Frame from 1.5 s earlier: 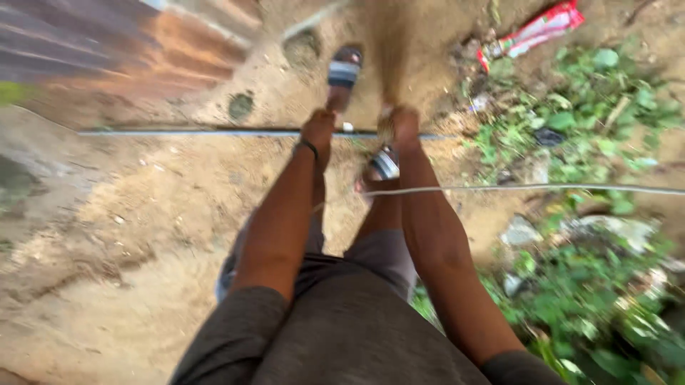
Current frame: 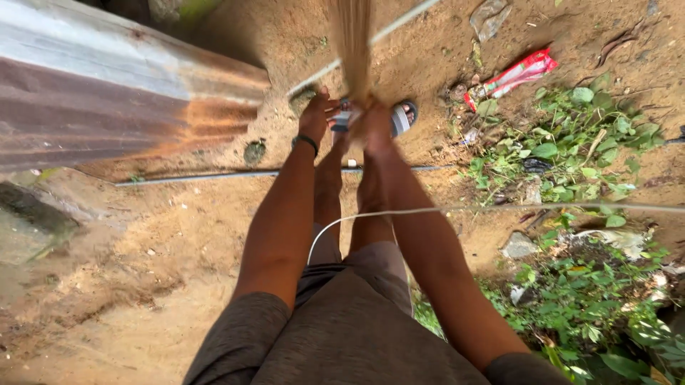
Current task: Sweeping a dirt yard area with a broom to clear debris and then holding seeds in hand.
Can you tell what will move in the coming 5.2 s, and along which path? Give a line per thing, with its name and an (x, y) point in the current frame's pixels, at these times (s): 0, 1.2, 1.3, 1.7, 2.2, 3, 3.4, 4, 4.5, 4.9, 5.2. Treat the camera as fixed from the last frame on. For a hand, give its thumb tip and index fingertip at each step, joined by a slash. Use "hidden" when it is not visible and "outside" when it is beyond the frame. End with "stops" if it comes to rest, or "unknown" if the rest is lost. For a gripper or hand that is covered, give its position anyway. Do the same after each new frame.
straw hand broom: (352, 45) (426, 114) (436, 131) (520, 152) (429, 104) (441, 44) (417, 135) (454, 117) (452, 128) (491, 104) (490, 142)
left hand: (323, 90)/(331, 93) (403, 133)/(396, 130) (404, 133)/(397, 129) (397, 120)/(390, 110) (392, 76)/(384, 73) (397, 50)/(380, 56) (393, 71)/(377, 70) (404, 73)/(385, 73) (431, 85)/(413, 84) (447, 96)/(422, 95) (447, 117)/(424, 115)
right hand: (357, 100)/(360, 90) (416, 197)/(422, 188) (423, 201)/(423, 195) (492, 171)/(486, 169) (379, 100)/(374, 96) (373, 68)/(377, 78) (359, 104)/(356, 111) (388, 111)/(391, 119) (403, 134)/(409, 135) (442, 112)/(447, 128) (417, 165)/(421, 171)

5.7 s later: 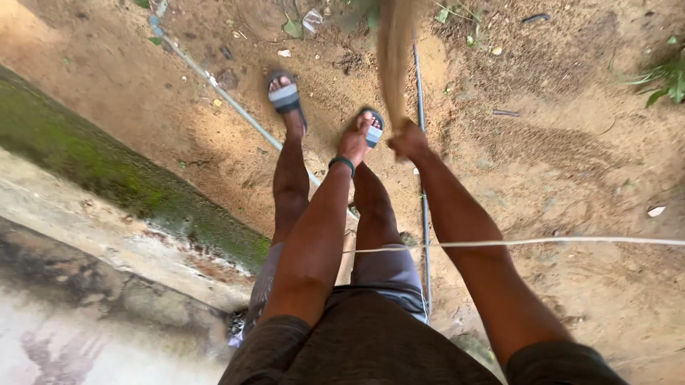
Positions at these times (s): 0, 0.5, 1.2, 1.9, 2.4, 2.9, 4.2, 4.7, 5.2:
straw hand broom: (396, 56) (374, 45) outside outside outside (254, 73) (314, 125) (318, 106) (310, 93)
left hand: (366, 112)/(364, 113) (333, 102)/(341, 107) (268, 51)/(293, 60) (232, 69)/(253, 73) (237, 81)/(265, 86) (238, 106)/(257, 118) (279, 157)/(280, 157) (268, 161)/(277, 160) (283, 149)/(288, 148)
right hand: (391, 140)/(403, 130) (368, 150)/(395, 127) (280, 29)/outside (285, 78)/(287, 55) (266, 108)/(285, 98) (266, 170)/(281, 161) (307, 185)/(308, 187) (301, 208)/(306, 204) (312, 205)/(316, 190)

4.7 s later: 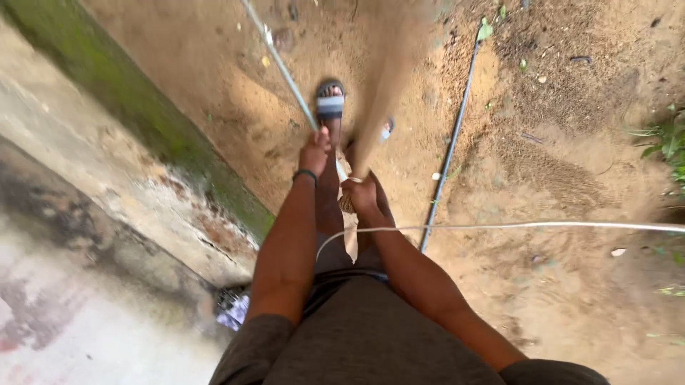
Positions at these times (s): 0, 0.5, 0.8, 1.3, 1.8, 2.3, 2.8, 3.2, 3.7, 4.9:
straw hand broom: (383, 80) (377, 66) (408, 61) (436, 116) (483, 119) (499, 121) (541, 143) (385, 74) (454, 140) (456, 163)
left hand: (321, 125)/(323, 128) (339, 116)/(338, 118) (352, 106)/(349, 109) (365, 99)/(360, 100) (372, 101)/(365, 102) (388, 96)/(380, 97) (422, 98)/(408, 96) (439, 94)/(422, 62) (441, 117)/(435, 101) (402, 114)/(392, 102)
right hand: (340, 182)/(344, 180) (351, 182)/(356, 167) (375, 159)/(378, 147) (383, 155)/(380, 152) (392, 161)/(403, 151) (440, 156)/(437, 153) (476, 182)/(481, 179) (425, 190)/(425, 169) (413, 200)/(407, 196) (402, 183)/(412, 182)

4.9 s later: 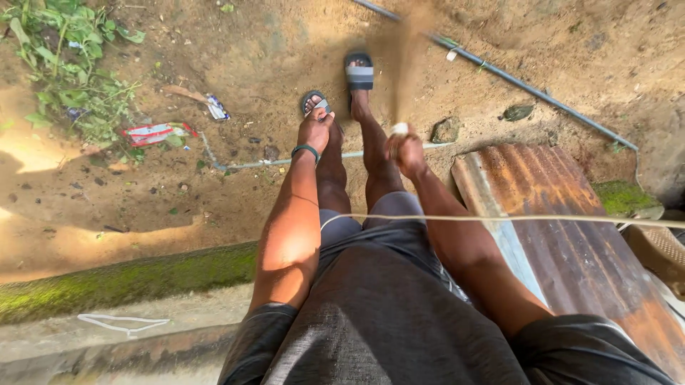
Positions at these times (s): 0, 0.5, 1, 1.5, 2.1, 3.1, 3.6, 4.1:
straw hand broom: (410, 66) (347, 35) outside (232, 89) (237, 34) outside outside outside
left hand: (333, 111)/(324, 109) (311, 86)/(282, 81) (295, 90)/(264, 90) (273, 84)/(253, 91) (259, 55)/(237, 59) (247, 47)/(240, 56) (229, 40)/(231, 46) (237, 37)/(237, 44)
right hand: (392, 139)/(406, 120) (349, 106)/(349, 87) (380, 63)/(376, 63) (336, 111)/(324, 96) (331, 71)/(318, 52) outside outside (324, 44)/(330, 47)

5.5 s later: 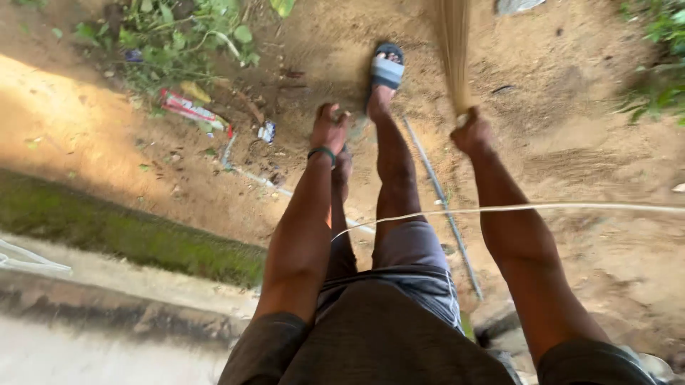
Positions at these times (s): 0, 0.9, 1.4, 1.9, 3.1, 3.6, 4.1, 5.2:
straw hand broom: (455, 51) (408, 18) (343, 15) (276, 109) outside outside outside outside
left hand: (345, 115)/(335, 108) (353, 85)/(339, 75) (319, 62)/(292, 56) (317, 49)/(290, 44) outside outside outside outside
right hand: (458, 136)/(468, 116) (413, 123)/(425, 107) (432, 107)/(435, 86) (397, 112)/(382, 95) outside outside outside outside

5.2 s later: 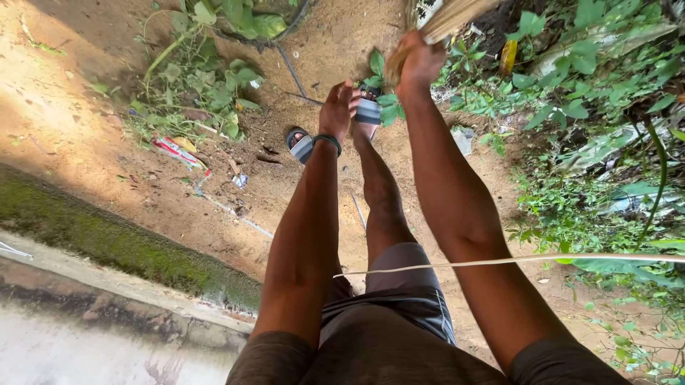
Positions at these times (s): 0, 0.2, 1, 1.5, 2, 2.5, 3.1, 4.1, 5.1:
straw hand broom: (455, 16) (465, 3) outside (425, 17) (414, 50) (309, 110) (278, 114) (188, 147) (203, 117)
left hand: (346, 81)/(351, 82) (348, 81)/(350, 83) (358, 88)/(362, 91) (357, 88)/(364, 92) (342, 126)/(346, 126) (317, 170)/(317, 166) (280, 179)/(296, 177) (187, 182)/(204, 166) (157, 165)/(152, 157)
right hand: (417, 29)/(408, 37) (444, 20)/(439, 23) outside/(424, 5) (394, 61)/(394, 67) (381, 138)/(394, 129) (337, 195)/(345, 188) (311, 180)/(316, 159) (196, 162)/(195, 146) (271, 149)/(263, 134)

